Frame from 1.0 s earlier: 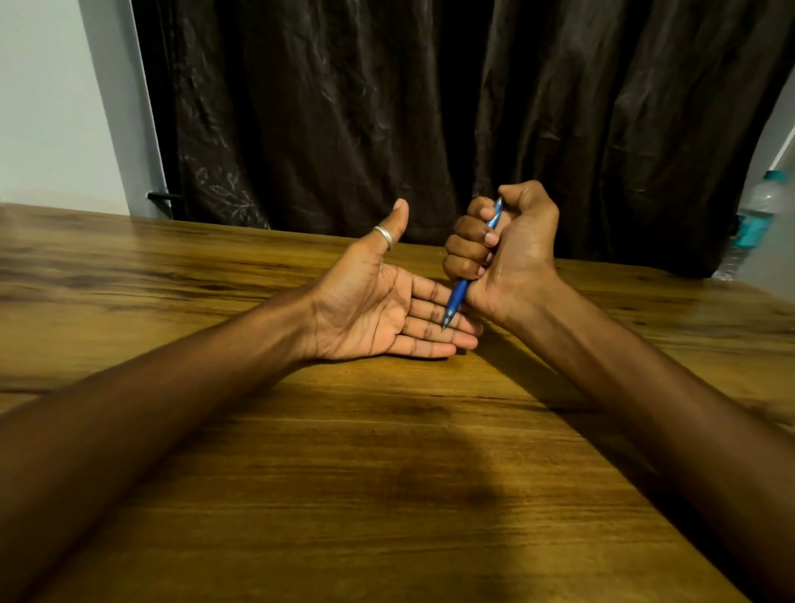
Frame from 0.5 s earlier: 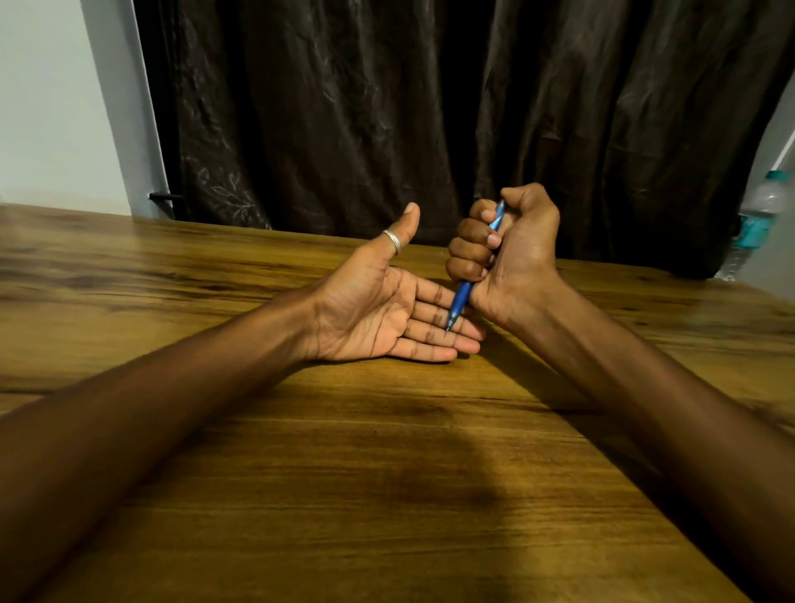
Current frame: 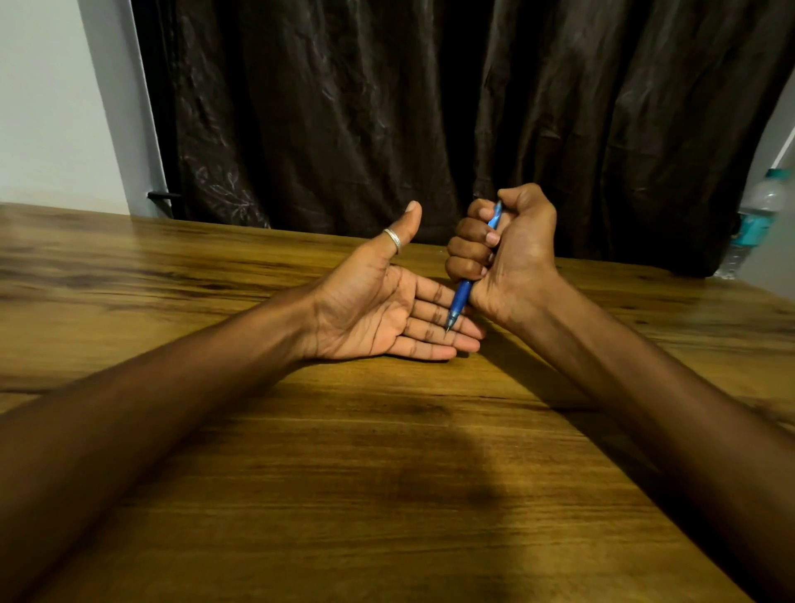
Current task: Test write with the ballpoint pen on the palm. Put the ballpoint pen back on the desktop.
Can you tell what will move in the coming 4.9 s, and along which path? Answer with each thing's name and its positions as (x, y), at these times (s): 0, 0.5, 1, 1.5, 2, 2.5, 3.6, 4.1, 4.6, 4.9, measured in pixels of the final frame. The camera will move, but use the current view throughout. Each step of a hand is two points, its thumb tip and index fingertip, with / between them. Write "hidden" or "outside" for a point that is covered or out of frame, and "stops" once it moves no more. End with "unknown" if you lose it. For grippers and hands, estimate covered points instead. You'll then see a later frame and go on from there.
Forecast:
blue ballpoint pen: (475, 266) (475, 268) (476, 268) (482, 268) (484, 268) (480, 270) (428, 239) (442, 290) (442, 323) (438, 324)
small teal pen cap: hidden hidden hidden hidden hidden hidden hidden (399, 302) (405, 319) (410, 323)
left hand: (422, 207)/(470, 318) (423, 208)/(472, 316) (430, 214)/(472, 319) (451, 329)/(462, 334) (451, 359)/(485, 308) (457, 351)/(483, 316) (427, 264)/(427, 275) (396, 302)/(397, 303) (405, 303)/(411, 292) (408, 305)/(416, 300)
right hand: (499, 197)/(492, 220) (499, 198)/(492, 218) (498, 197)/(491, 219) (499, 201)/(496, 216) (501, 200)/(498, 215) (496, 202)/(492, 217) (438, 219)/(433, 222) (432, 267)/(433, 278) (424, 310)/(439, 318) (420, 310)/(436, 319)

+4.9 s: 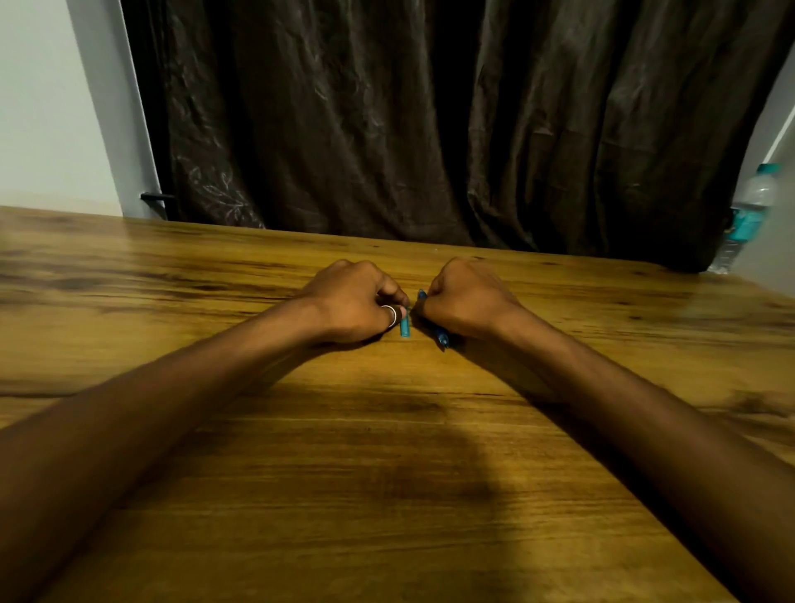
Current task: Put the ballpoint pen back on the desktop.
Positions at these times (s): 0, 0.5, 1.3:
blue ballpoint pen: (434, 322) (431, 325) (430, 300)
left hand: (403, 304)/(411, 298) (403, 305)/(389, 285) (388, 338)/(355, 319)
right hand: (415, 308)/(431, 317) (413, 269)/(435, 311) (417, 339)/(471, 321)

